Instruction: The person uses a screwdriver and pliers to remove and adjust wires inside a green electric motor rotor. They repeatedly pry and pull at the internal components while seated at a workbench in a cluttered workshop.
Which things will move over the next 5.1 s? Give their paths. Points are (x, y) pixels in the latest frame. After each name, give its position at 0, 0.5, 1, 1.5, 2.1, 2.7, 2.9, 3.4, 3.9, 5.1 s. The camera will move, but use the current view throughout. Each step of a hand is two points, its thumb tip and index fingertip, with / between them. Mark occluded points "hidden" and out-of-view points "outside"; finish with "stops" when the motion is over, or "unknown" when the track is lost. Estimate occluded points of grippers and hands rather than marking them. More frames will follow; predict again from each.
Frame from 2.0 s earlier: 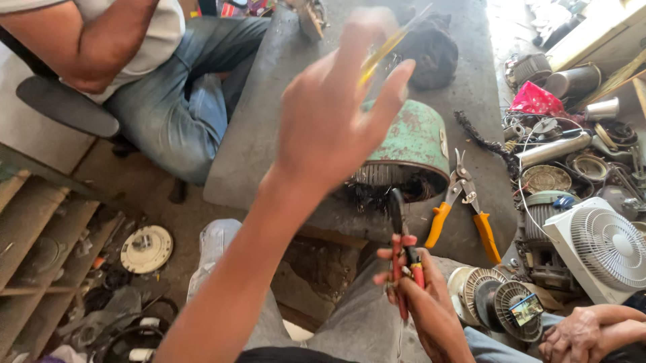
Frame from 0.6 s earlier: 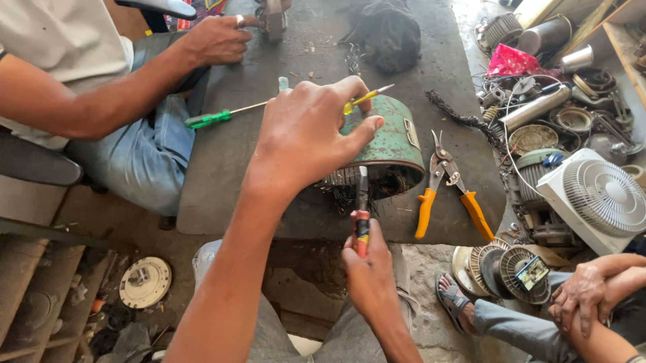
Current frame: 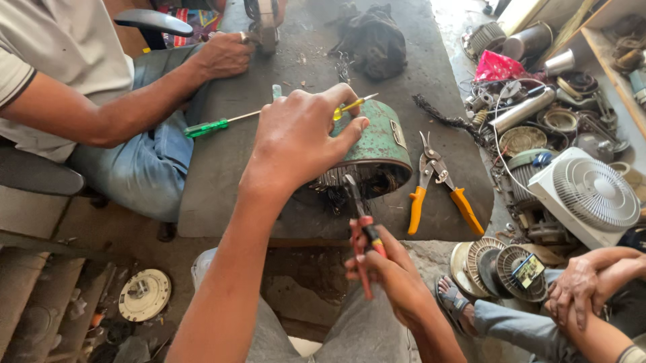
red-handled pliers: (362, 224) (367, 220) (362, 218) (369, 218) (353, 196) (357, 257) (414, 258) (416, 184) stops
small yellow screwdriver: (350, 106) (351, 106) (351, 106) (353, 107) (350, 108) (352, 107) (303, 190) (362, 241) (401, 225) (379, 202)
left hand: (364, 123)/(351, 109) (366, 122)/(350, 113) (364, 117)/(347, 111) (364, 118)/(348, 112) (362, 117)/(346, 110) (360, 117)/(344, 109) (321, 174)/(316, 168) (372, 247)/(379, 228) (370, 222)/(360, 213) (342, 189)/(339, 192)
right hand: (363, 256)/(356, 231) (359, 246)/(362, 236) (360, 246)/(367, 238) (363, 242)/(363, 231) (351, 205)/(348, 194) (368, 283)/(357, 252) (417, 279)/(411, 253) (376, 270)/(377, 250) (406, 239)/(405, 224) (376, 204)/(376, 197)

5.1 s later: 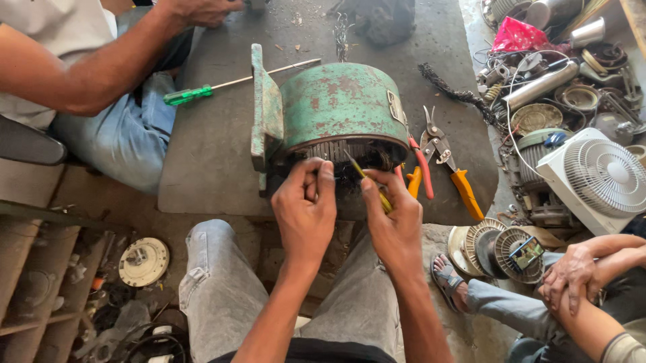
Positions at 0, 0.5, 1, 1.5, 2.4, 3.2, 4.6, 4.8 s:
small yellow screwdriver: (371, 184) (407, 230) (398, 245) (392, 250) (388, 250) (393, 233) (388, 210) (387, 210)
left hand: (329, 168)/(326, 171) (351, 159)/(343, 175) (329, 157)/(343, 170) (336, 146)/(341, 136) (363, 182)/(350, 174) (352, 182)/(343, 195) (352, 179)/(341, 171) (358, 173)/(346, 170)
right hand: (368, 186)/(369, 178) (402, 234)/(403, 221) (395, 249)/(393, 234) (388, 254)/(388, 241) (383, 252)/(382, 239) (387, 235)/(389, 221) (380, 203)/(384, 192) (381, 207)/(384, 195)

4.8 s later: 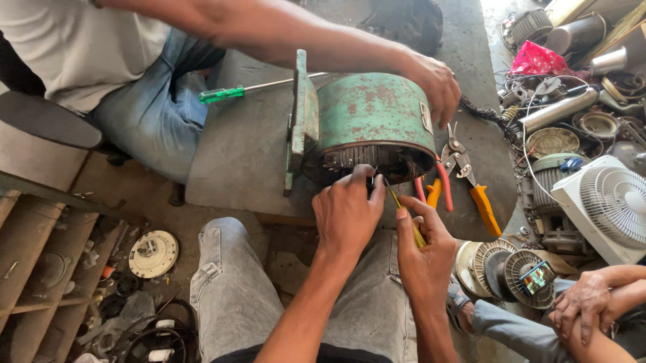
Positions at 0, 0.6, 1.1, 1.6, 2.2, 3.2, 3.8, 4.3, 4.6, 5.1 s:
small yellow screwdriver: (406, 215) (409, 209) (405, 224) (418, 237) (410, 216) (389, 193) (425, 252) (422, 245) (405, 212) (393, 206)
left hand: (380, 176)/(368, 172) (371, 170)/(361, 173) (375, 152)/(372, 151) (374, 151)/(369, 152) (375, 183)/(372, 166) (375, 182)/(370, 173) (371, 147)/(369, 150) (373, 152)/(367, 158) (367, 169)/(370, 152) (370, 181)/(368, 169)
right hand: (401, 211)/(404, 200) (405, 206)/(406, 194) (399, 221)/(401, 208) (412, 235)/(414, 220) (405, 213)/(405, 200) (399, 198)/(390, 190) (436, 264)/(428, 252) (433, 259)/(427, 246) (414, 228)/(409, 214) (393, 201)/(394, 193)

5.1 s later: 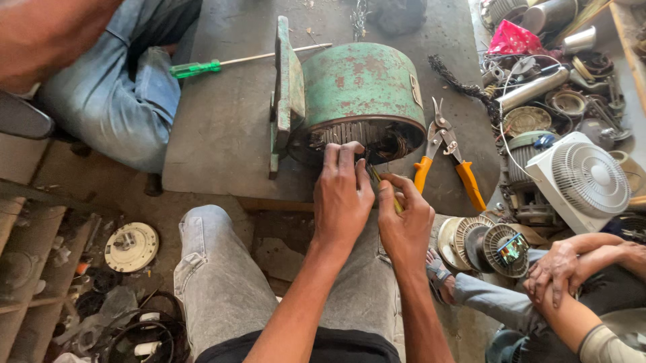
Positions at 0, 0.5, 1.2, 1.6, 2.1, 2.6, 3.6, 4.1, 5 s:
small yellow screwdriver: (385, 188) (386, 187) (389, 186) (388, 182) (371, 167) (395, 232) (392, 230) (389, 239) (394, 250)
left hand: (362, 162)/(360, 150) (363, 164)/(360, 152) (363, 164)/(360, 151) (362, 164)/(359, 152) (357, 152)/(359, 160) (379, 158)/(365, 165) (371, 144)/(373, 149) (361, 146)/(366, 143) (346, 140)/(345, 136)
right hand: (385, 182)/(386, 175) (387, 189)/(390, 180) (391, 181)/(392, 172) (392, 177)/(389, 169) (393, 179)/(372, 171) (410, 247)/(399, 233) (406, 239)/(396, 227) (401, 244)/(391, 234) (405, 255)/(396, 244)

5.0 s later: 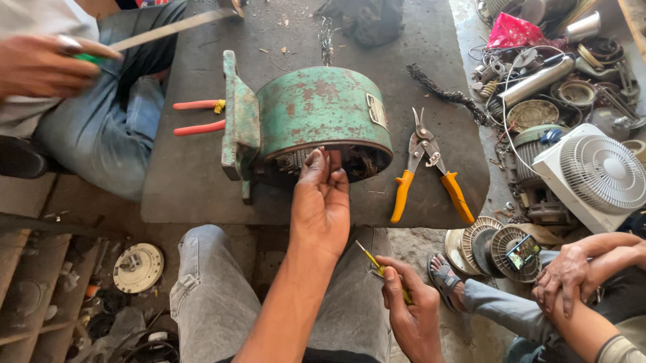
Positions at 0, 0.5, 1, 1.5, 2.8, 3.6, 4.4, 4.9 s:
red-handled pliers: (204, 116) (204, 116) (204, 116) (216, 120) (332, 211) (329, 198) (312, 175) (229, 272)
small yellow screwdriver: (378, 266) (372, 269) (286, 268) hidden hidden (230, 137) (228, 135) hidden
left hand: (319, 158)/(317, 154) (317, 154)/(318, 146) (281, 249)/(316, 248) (219, 135)/(200, 106) (230, 126)/(227, 132) (234, 134)/(230, 139) (232, 132)/(228, 137) (137, 191)/(154, 195)
right hand: (388, 271)/(380, 259) (382, 276)/(374, 267) (299, 286)/(302, 265) (307, 311)/(304, 304) (343, 232)/(336, 213) (334, 207)/(329, 206) (314, 159)/(306, 162) (236, 292)/(230, 272)

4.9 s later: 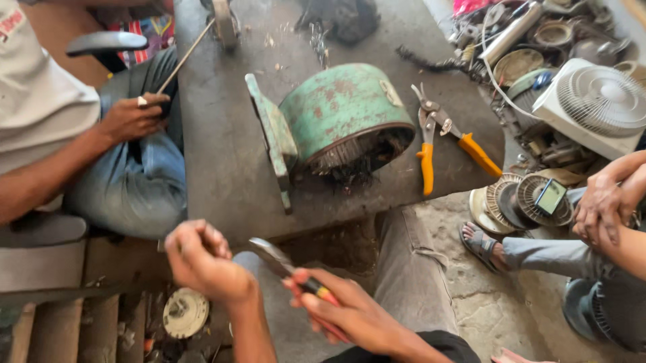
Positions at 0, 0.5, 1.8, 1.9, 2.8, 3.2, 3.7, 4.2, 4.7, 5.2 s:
red-handled pliers: (301, 280) (231, 172) (160, 37) stops
left hand: (188, 233)/(203, 233) (218, 302)/(236, 300) (367, 180)/(355, 159) (367, 179)/(357, 160) (367, 189)/(365, 169) stops
right hand: (307, 301)/(292, 286) (248, 229)/(236, 185) (396, 183)/(402, 180) (393, 185)/(400, 180) (394, 183)/(400, 178) (393, 182)/(403, 178) (396, 187)/(400, 181) (396, 189)/(403, 185) (393, 183)/(398, 177) (391, 184)/(394, 181)

